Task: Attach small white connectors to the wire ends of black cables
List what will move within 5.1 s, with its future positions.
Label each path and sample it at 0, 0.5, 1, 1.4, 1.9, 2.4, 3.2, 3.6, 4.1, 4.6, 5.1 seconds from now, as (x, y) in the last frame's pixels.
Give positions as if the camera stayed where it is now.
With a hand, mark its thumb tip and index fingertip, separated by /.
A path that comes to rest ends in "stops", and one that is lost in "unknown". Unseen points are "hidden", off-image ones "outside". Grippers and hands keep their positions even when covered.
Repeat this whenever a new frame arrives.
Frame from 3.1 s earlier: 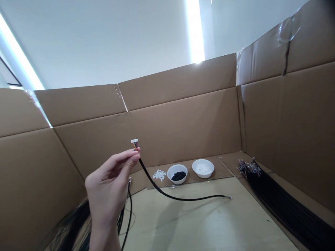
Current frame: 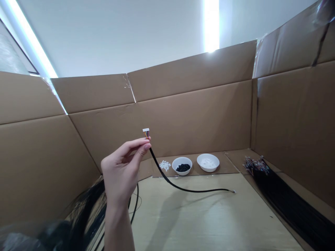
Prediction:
black cable with white connector: hidden hidden (154, 208) (180, 208) (179, 209) (179, 208) (178, 210) (175, 211) (170, 211) (167, 214) (167, 213)
black cable with exposed colored wires: hidden hidden hidden (207, 213) (210, 215) (206, 218) (201, 221) (199, 221) (189, 224) (195, 223) (199, 223)
left hand: (149, 144)/(149, 142) (150, 145)/(150, 143) (154, 148)/(155, 147) (174, 157)/(175, 156) (173, 158)/(174, 157) (174, 158)/(174, 156) (170, 157)/(170, 158) (169, 158)/(169, 159) (165, 158)/(166, 162) stops

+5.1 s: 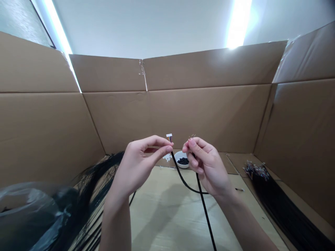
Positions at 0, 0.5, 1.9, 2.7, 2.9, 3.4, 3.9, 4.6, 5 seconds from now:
black cable with white connector: (189, 188) (190, 189) (190, 188) (188, 187) (185, 186) (182, 191) (186, 191) stops
black cable with exposed colored wires: (205, 206) (203, 208) (201, 210) (209, 210) (208, 213) (198, 209) (201, 209) (207, 211) (210, 212)
small white connector: hidden hidden hidden hidden hidden hidden hidden (175, 145) (183, 149)
left hand: (175, 145)/(175, 150) (176, 146)/(178, 148) (178, 148)/(177, 151) (169, 142)/(168, 146) (162, 140)/(160, 145) (155, 152)/(153, 158) (152, 152)/(150, 157) (179, 141)/(177, 140) (185, 145)/(182, 142)
right hand: (187, 139)/(187, 149) (181, 144)/(181, 157) (182, 141)/(180, 151) (183, 145)/(186, 151) (184, 150)/(187, 157) (190, 144)/(193, 158) (192, 142)/(195, 156) (191, 143)/(196, 161) (189, 147)/(197, 165)

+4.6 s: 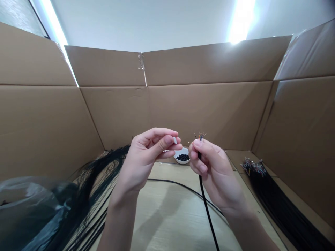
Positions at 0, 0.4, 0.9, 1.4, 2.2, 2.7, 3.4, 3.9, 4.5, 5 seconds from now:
black cable with exposed colored wires: (206, 205) (208, 206) (209, 206) (209, 206) (205, 205) (205, 206) (207, 206) (220, 206) (216, 208) (210, 208)
small white connector: (175, 140) (182, 144) (183, 145) (184, 145) (184, 143) (186, 142) (188, 141) (188, 143) (191, 145) (187, 142)
left hand: (178, 136)/(177, 136) (185, 141)/(182, 137) (183, 142)/(180, 136) (185, 142)/(180, 137) (187, 142)/(170, 143) (188, 139)/(163, 143) (190, 138)/(164, 140) (191, 139)/(164, 141) (191, 141)/(162, 147) (188, 137)/(162, 139)
right hand: (191, 139)/(195, 157) (188, 142)/(196, 161) (187, 145)/(196, 162) (186, 145)/(196, 161) (185, 142)/(192, 159) (185, 140)/(194, 157) (191, 139)/(194, 152) (190, 142)/(192, 151) (191, 140)/(196, 155) (196, 139)/(201, 153)

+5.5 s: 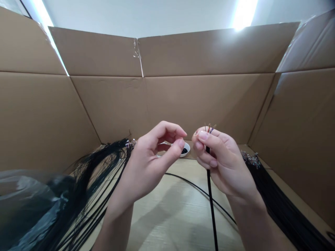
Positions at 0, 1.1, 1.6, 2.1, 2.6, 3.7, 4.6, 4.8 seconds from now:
black cable with exposed colored wires: (211, 199) (212, 201) (213, 201) (214, 201) (209, 201) (217, 203) (212, 202) (213, 202)
left hand: (187, 141)/(187, 141) (189, 131)/(174, 128) (190, 132)/(172, 128) (190, 134)/(168, 130) (189, 131)/(160, 132) (187, 132)/(158, 131) (182, 138)/(186, 131) (181, 139)/(191, 132)
right hand: (194, 132)/(198, 148) (189, 134)/(194, 149) (190, 134)/(193, 149) (188, 134)/(193, 149) (188, 133)/(192, 148) (188, 137)/(192, 147) (188, 133)/(188, 137) (188, 134)/(188, 137)

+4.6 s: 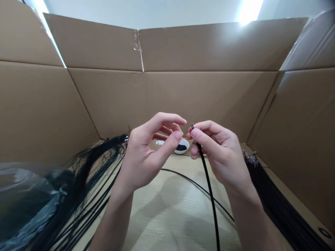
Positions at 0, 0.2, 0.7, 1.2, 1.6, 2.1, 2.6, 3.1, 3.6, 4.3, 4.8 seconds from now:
black cable with exposed colored wires: (212, 198) (212, 198) (210, 198) (204, 197) (206, 198) (214, 201) (217, 200) (222, 199) (220, 199) (215, 203) (215, 204)
small white connector: hidden hidden hidden hidden hidden hidden hidden (186, 130) (189, 132) (186, 141) (186, 145)
left hand: (183, 134)/(187, 126) (182, 135)/(192, 128) (182, 133)/(190, 130) (182, 134)/(196, 128) (182, 132)/(191, 125) (180, 133)/(185, 137) (184, 132)/(183, 137) (187, 132)/(186, 138) (189, 135)/(188, 139) (187, 140)/(188, 148) (187, 146)/(189, 152)
right hand: (190, 129)/(189, 133) (189, 130)/(189, 133) (190, 128)/(190, 131) (193, 123)/(192, 129) (187, 129)/(186, 134) (189, 130)/(186, 140) (185, 131)/(186, 141) (191, 129)/(188, 138) (193, 124)/(190, 132) (184, 138)/(190, 155) (186, 145)/(192, 158)

